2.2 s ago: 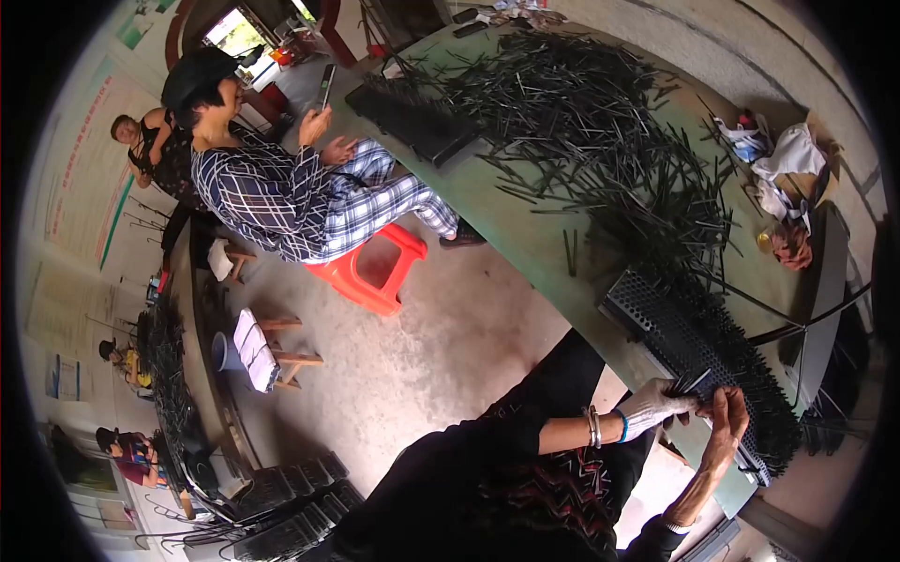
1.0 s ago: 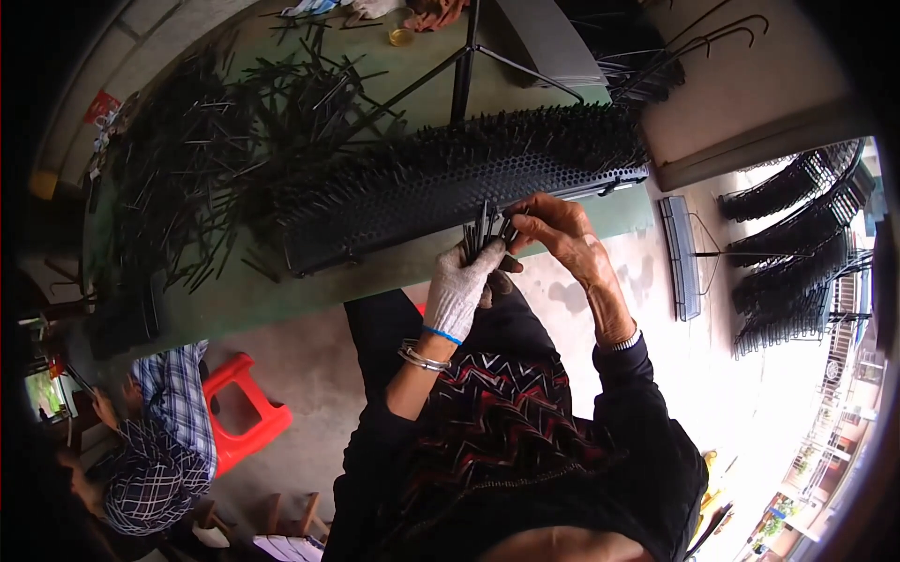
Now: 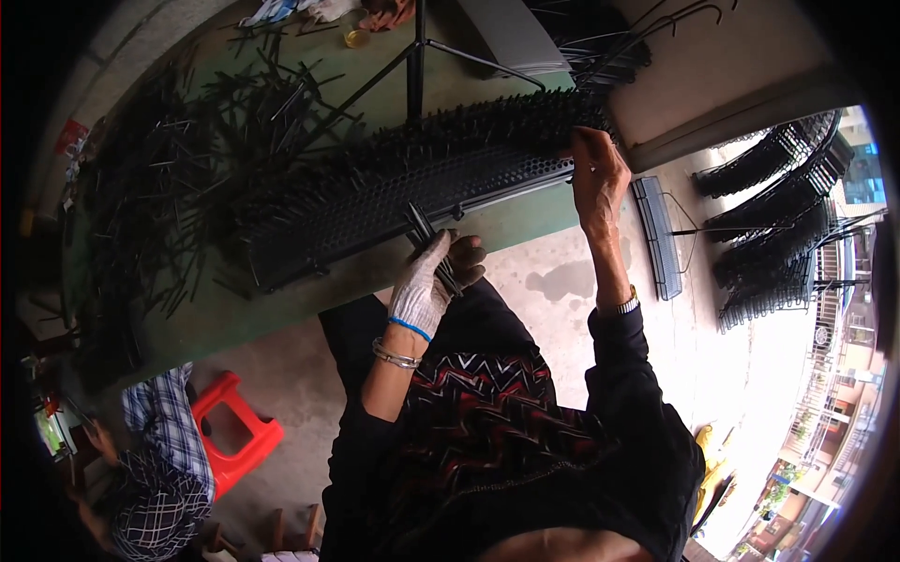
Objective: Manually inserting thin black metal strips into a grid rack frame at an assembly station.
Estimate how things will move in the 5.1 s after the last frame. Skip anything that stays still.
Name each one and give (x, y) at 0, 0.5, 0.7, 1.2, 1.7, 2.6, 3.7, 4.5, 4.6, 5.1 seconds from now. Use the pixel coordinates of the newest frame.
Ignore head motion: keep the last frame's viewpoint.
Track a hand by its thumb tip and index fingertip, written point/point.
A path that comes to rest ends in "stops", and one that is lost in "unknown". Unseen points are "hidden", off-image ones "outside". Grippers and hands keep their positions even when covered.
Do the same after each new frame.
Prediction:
small bundle of thin black metal strips: (435, 253) (432, 252) (429, 252) (424, 257) (427, 244) (382, 253) hidden hidden (154, 412) (161, 402)
thin black metal strip: hidden hidden hidden hidden hidden hidden (367, 277) (262, 210) (258, 212) hidden
left hand: (440, 233)/(456, 234) (435, 233)/(455, 236) (433, 237)/(449, 241) (428, 240)/(443, 242) (437, 238)/(455, 241) (398, 251)/(418, 257) (149, 498)/(160, 506) (164, 414)/(172, 402) (145, 423)/(153, 410) (152, 395)/(160, 383)
right hand: (576, 136)/(574, 127) (573, 132)/(571, 125) (572, 128)/(571, 121) (551, 139)/(549, 130) (553, 142)/(561, 120) (378, 223)/(391, 224) (362, 245)/(370, 246) (268, 203)/(269, 200) (262, 207)/(263, 203) (263, 215)/(260, 210)

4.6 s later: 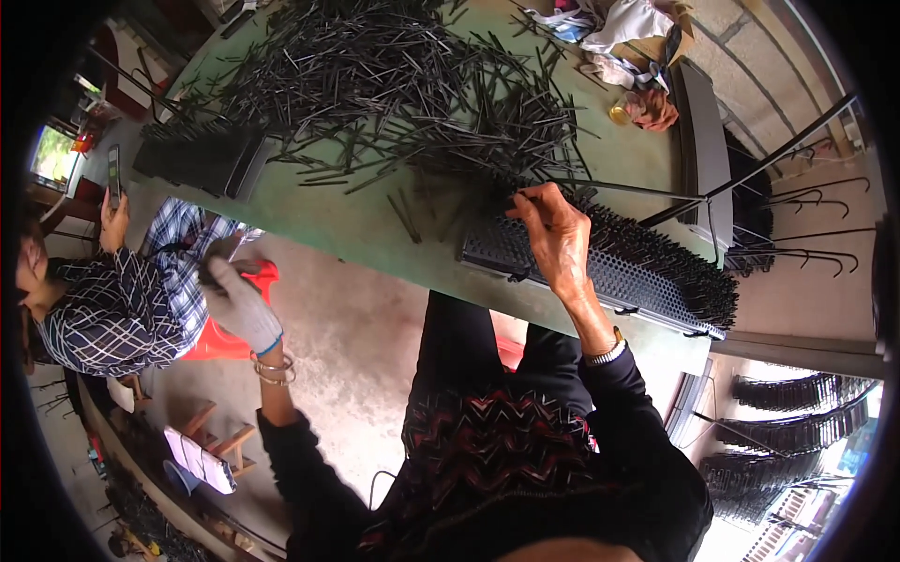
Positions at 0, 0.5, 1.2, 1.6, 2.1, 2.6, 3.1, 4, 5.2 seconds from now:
small bundle of thin black metal strips: (221, 257) (247, 258) (470, 285) (482, 288) (464, 278) (490, 280) (487, 283) (494, 286) (513, 298)
thin black metal strip: hidden hidden hidden (492, 276) (541, 213) hidden hidden hidden hidden
left hand: (204, 261)/(217, 254) (247, 246)/(259, 240) (480, 284)/(501, 293) (488, 292)/(510, 302) (477, 274)/(498, 290) (493, 283)/(510, 290) (493, 284)/(516, 295) (503, 288)/(519, 298) (519, 300)/(540, 304)
right hand: (519, 199)/(521, 196) (506, 202)/(507, 196) (483, 262)/(479, 246) (495, 263)/(497, 267) (548, 211)/(550, 206) (532, 204)/(535, 197) (513, 248)/(515, 232) (567, 214)/(566, 208) (533, 227)/(529, 210)

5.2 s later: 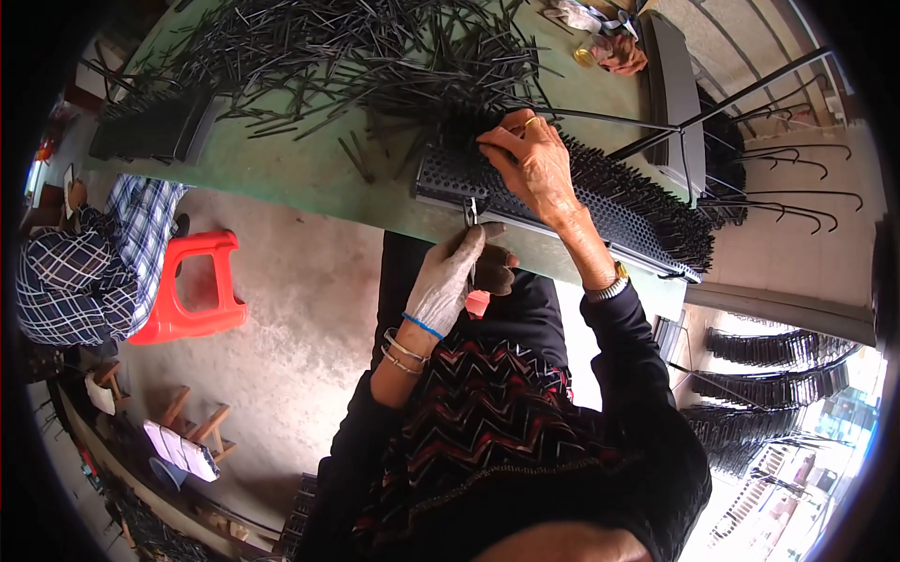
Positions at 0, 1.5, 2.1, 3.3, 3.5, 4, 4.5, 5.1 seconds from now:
thick bundle of thin black metal strips: hidden hidden hidden hidden hidden (435, 96) (372, 78) (338, 72)
left hand: (477, 225)/(502, 232) (445, 229)/(473, 239) (397, 138)/(380, 93) (409, 131)/(426, 82) (409, 115)/(422, 87) (415, 111)/(412, 91) (391, 57)/(387, 58) (328, 31)/(332, 39)
right hand: (489, 152)/(485, 134) (538, 137)/(536, 132) (513, 148)/(508, 133) (494, 198)/(486, 186) (494, 204)/(486, 193) (495, 204)/(486, 193) (424, 167)/(413, 144) (362, 118)/(380, 91)

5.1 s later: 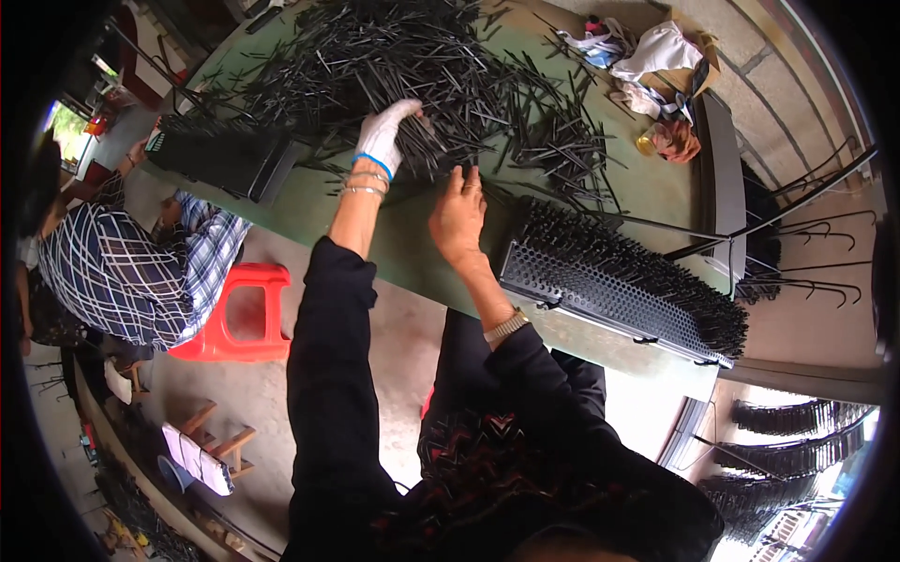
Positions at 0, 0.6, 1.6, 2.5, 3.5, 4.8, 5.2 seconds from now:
thick bundle of thin black metal strips: (419, 145) (421, 171) (430, 194) (473, 187) (454, 191) (436, 191) (434, 200)
left hand: (412, 99)/(415, 108) (408, 134)/(410, 140) (420, 161)/(434, 160) (465, 201)/(459, 185) (480, 206)/(461, 191) (457, 198)/(435, 177) (460, 203)/(441, 187)
right hand: (438, 194)/(458, 169) (460, 185)/(443, 198) (457, 179)/(451, 189) (439, 176)/(463, 162) (460, 133)/(442, 162) (456, 147)/(438, 144) (447, 168)/(425, 169)

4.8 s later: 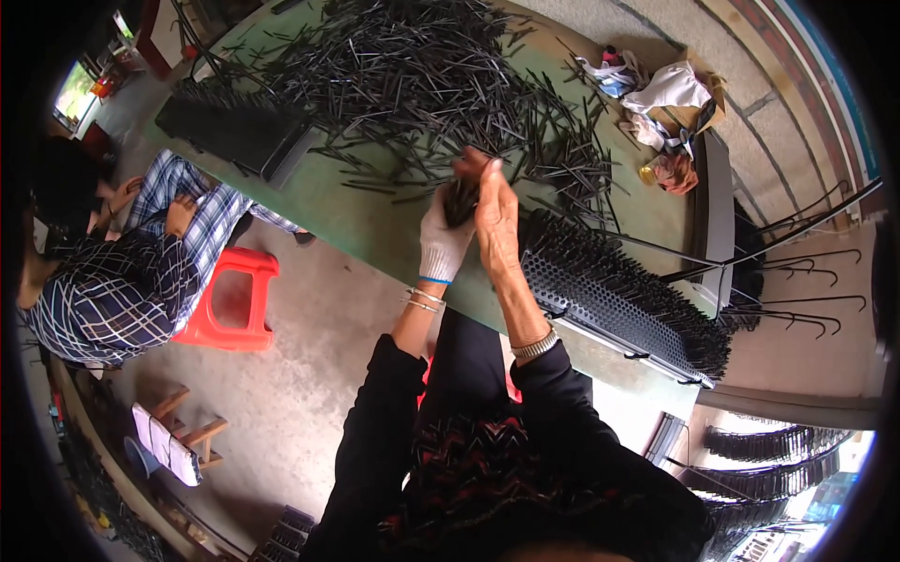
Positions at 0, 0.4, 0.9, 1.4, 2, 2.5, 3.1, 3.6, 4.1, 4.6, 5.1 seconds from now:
thick bundle of thin black metal strips: (460, 200) (457, 208) (465, 221) (465, 231) (467, 236) (439, 228) (462, 290) (518, 330) (522, 331) (515, 327) (509, 332)
left hand: (476, 208)/(456, 185) (478, 213)/(459, 194) (484, 225)/(471, 209) (488, 228)/(475, 209) (487, 241)/(473, 224) (465, 226)/(458, 219) (467, 270)/(474, 262) (539, 336)/(544, 324) (544, 332)/(546, 327) (533, 325)/(536, 320) (528, 329)/(531, 323)
right hand: (493, 161)/(470, 154) (482, 180)/(456, 177) (467, 209)/(468, 187) (472, 216)/(465, 200) (598, 222)/(590, 195) (584, 242)/(576, 231) (547, 244)/(547, 229) (547, 288)/(544, 265) (579, 263)/(575, 264) (581, 240)/(587, 237) (551, 251)/(557, 245)

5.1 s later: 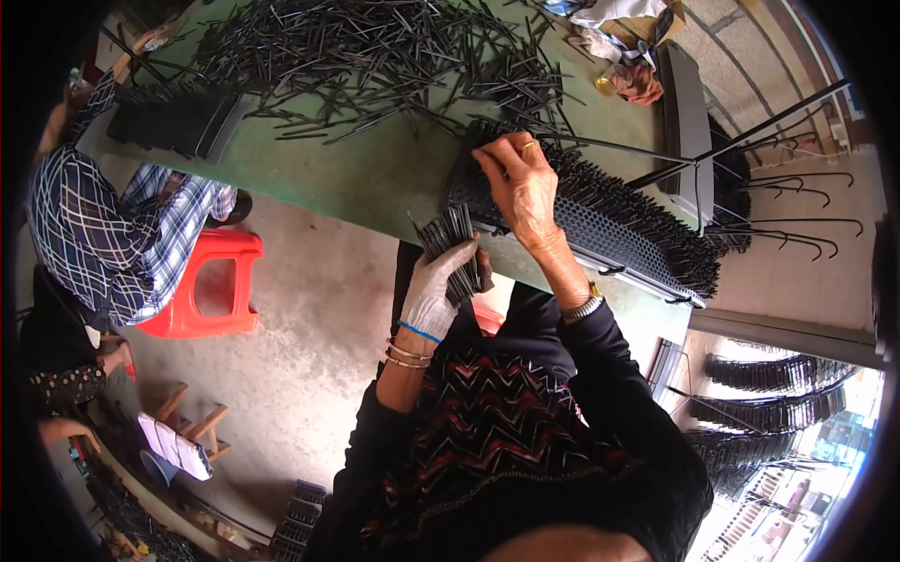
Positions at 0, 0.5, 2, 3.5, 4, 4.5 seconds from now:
thin black metal strip: hidden (491, 241) (504, 150) hidden hidden hidden
thin black metal strip: hidden hidden hidden (496, 244) (500, 238) (524, 161)
right hand: (483, 154)/(488, 146) (485, 213)/(485, 208) (521, 147)/(523, 147) (494, 215)/(495, 219) (515, 204)/(515, 202) (534, 162)/(541, 157)

